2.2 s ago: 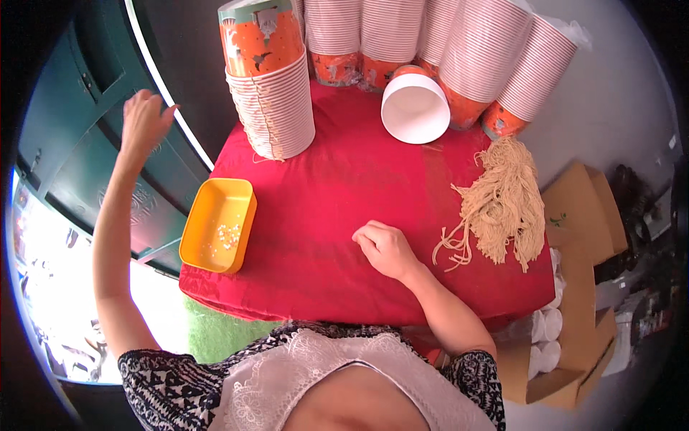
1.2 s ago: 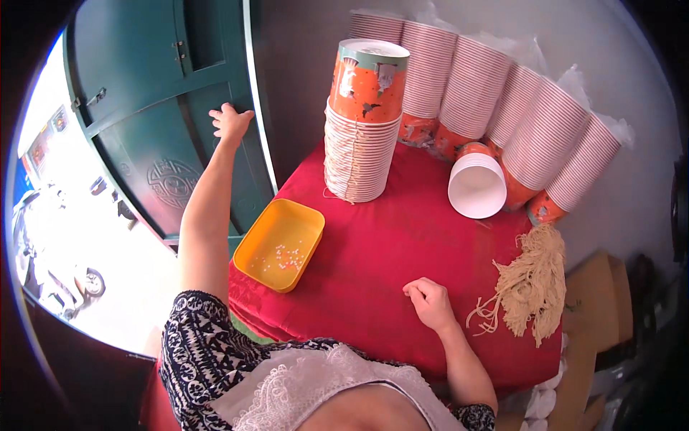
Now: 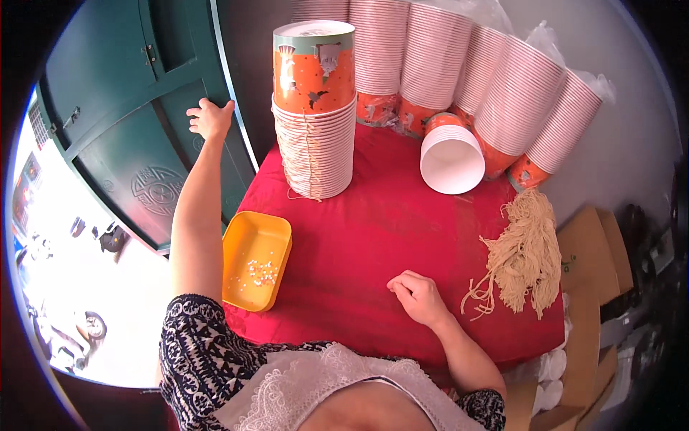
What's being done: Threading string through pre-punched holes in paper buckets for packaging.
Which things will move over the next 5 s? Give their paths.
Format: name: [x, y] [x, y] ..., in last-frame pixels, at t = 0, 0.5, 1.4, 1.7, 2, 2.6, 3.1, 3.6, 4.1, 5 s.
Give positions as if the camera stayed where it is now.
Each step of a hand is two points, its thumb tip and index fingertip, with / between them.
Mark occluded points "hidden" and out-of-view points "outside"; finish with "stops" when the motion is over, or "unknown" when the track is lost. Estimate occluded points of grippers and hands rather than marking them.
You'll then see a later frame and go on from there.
orange printed paper bucket with white inside: [452, 163] [452, 163] [452, 163] [453, 163] [451, 162] [450, 163] [449, 167] [453, 179] [423, 228] [423, 231]
left hand: [231, 103]/[201, 103] [234, 99]/[204, 98] [388, 220]/[385, 224] [381, 234]/[379, 236] [382, 243]/[378, 243] [384, 247]/[382, 247] [385, 248]/[384, 248] [387, 249]/[385, 249] [394, 240]/[370, 203] [388, 238]/[373, 214]
right hand: [395, 285]/[392, 285] [394, 287]/[391, 287] [477, 200]/[476, 192] [476, 155]/[475, 144] [469, 139]/[467, 138] [469, 139]/[465, 137] [468, 145]/[464, 142] [473, 160]/[471, 154] [472, 220]/[473, 218] [440, 275]/[438, 268]

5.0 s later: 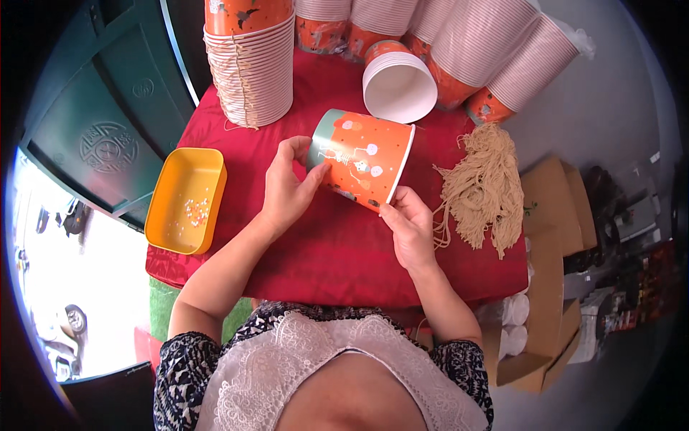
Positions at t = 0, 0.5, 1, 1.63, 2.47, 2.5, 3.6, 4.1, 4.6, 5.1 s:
orange printed paper bucket with white inside: [362, 157] [355, 156] [353, 161] [365, 163] [319, 156] stops
single piece of tan string: hidden hidden hidden hidden hidden hidden [421, 225] [393, 230] [393, 246] [395, 238]
left hand: [324, 167]/[306, 142] [347, 212]/[347, 204] [342, 217]/[339, 208] [333, 214]/[329, 212] [179, 191]/[178, 190] [178, 189]/[179, 187] [324, 245]/[321, 246] [333, 238]/[323, 259] [321, 251]/[318, 252] [306, 240]/[303, 234]
right hand: [382, 205]/[380, 197] [369, 209]/[369, 201] [353, 218]/[356, 216] [342, 223]/[347, 217] [384, 208]/[388, 194] [400, 206]/[405, 194] [366, 257]/[376, 257] [341, 249]/[350, 249] [334, 252]/[338, 253] [336, 243]/[347, 246]

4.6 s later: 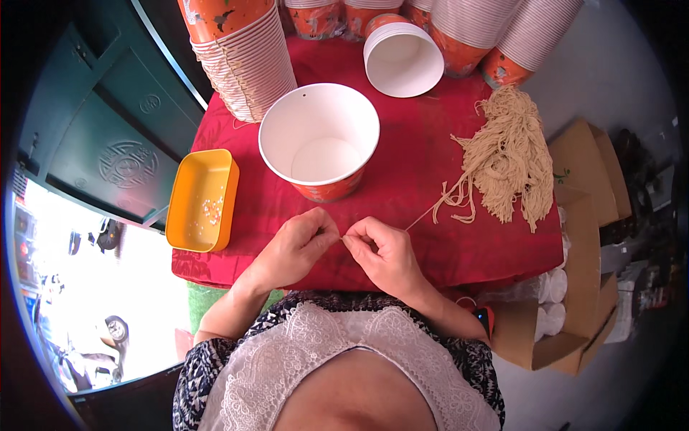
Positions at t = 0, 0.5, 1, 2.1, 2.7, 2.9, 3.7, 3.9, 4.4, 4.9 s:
orange printed paper bucket with white inside: [320, 141] [320, 141] [320, 141] [322, 132] [312, 121] [312, 122] [331, 133] [331, 141] stops
single piece of tan string: [409, 227] [409, 218] [410, 202] [407, 194] [422, 186] [369, 168] [384, 158] [388, 156] [384, 149] [392, 154]
left hand: [334, 238]/[331, 239] [316, 228]/[312, 223] [277, 193]/[272, 191] [333, 180]/[332, 180] [347, 162]/[334, 169] [352, 147]/[349, 155] [377, 154]/[377, 155] [375, 159]/[379, 156] [383, 161]/[380, 159] [384, 161]/[378, 160]
right hand: [347, 239]/[351, 239] [348, 229]/[358, 231] [349, 203]/[362, 210] [345, 193]/[354, 194] [363, 183]/[364, 181] [368, 173]/[368, 177] [408, 154]/[398, 152] [414, 152]/[403, 155] [407, 155]/[399, 154] [390, 166]/[399, 159]

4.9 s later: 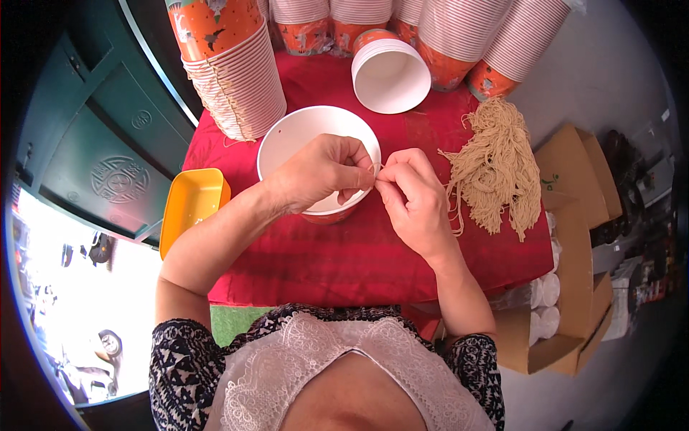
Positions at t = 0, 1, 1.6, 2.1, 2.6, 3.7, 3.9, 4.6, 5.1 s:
single piece of tan string: [379, 175] [378, 172] [377, 171] [381, 176] [381, 180] [374, 188] [374, 187] [372, 190] [386, 189]
left hand: [371, 182]/[365, 180] [364, 182]/[368, 174] [364, 186]/[363, 178] [361, 185]/[359, 178] [352, 172]/[351, 170] [360, 190]/[362, 183] [362, 186]/[364, 181] [361, 197]/[370, 183] [355, 200]/[352, 193]
right hand: [377, 185]/[385, 179] [380, 181]/[378, 172] [378, 188]/[366, 180] [379, 194]/[384, 191] [384, 202]/[383, 201] [372, 196]/[377, 192] [373, 195]/[377, 191] [378, 189]/[369, 190] [399, 178]/[400, 187]

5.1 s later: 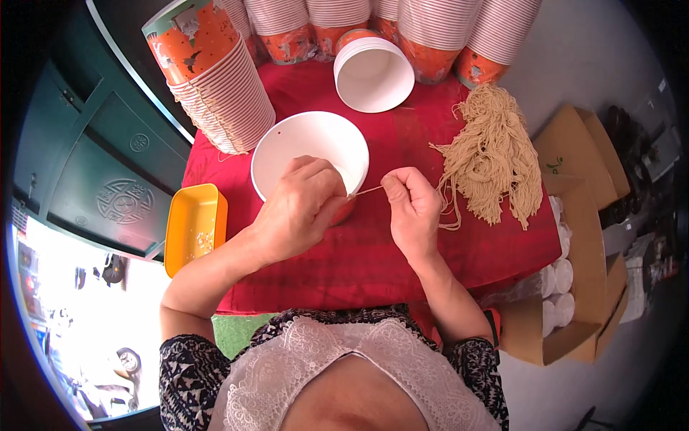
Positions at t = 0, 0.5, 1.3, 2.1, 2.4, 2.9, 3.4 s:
orange printed paper bucket with white inside: [310, 164] [310, 164] [310, 212] [272, 181] [276, 185] stops
single piece of tan string: [370, 190] [367, 194] [379, 158] [347, 189] [329, 186] [317, 201] [318, 196]
left hand: [339, 203]/[335, 197] [325, 200]/[331, 199] [255, 252]/[251, 246] [317, 221]/[308, 210] [303, 270]/[297, 264] [318, 292]/[313, 291] [308, 277]/[306, 275]
right hand: [384, 177]/[387, 185] [382, 173]/[386, 190] [392, 156]/[406, 180] [390, 198]/[382, 226] [387, 196]/[378, 224] [347, 215]/[343, 242] [358, 212]/[355, 238]

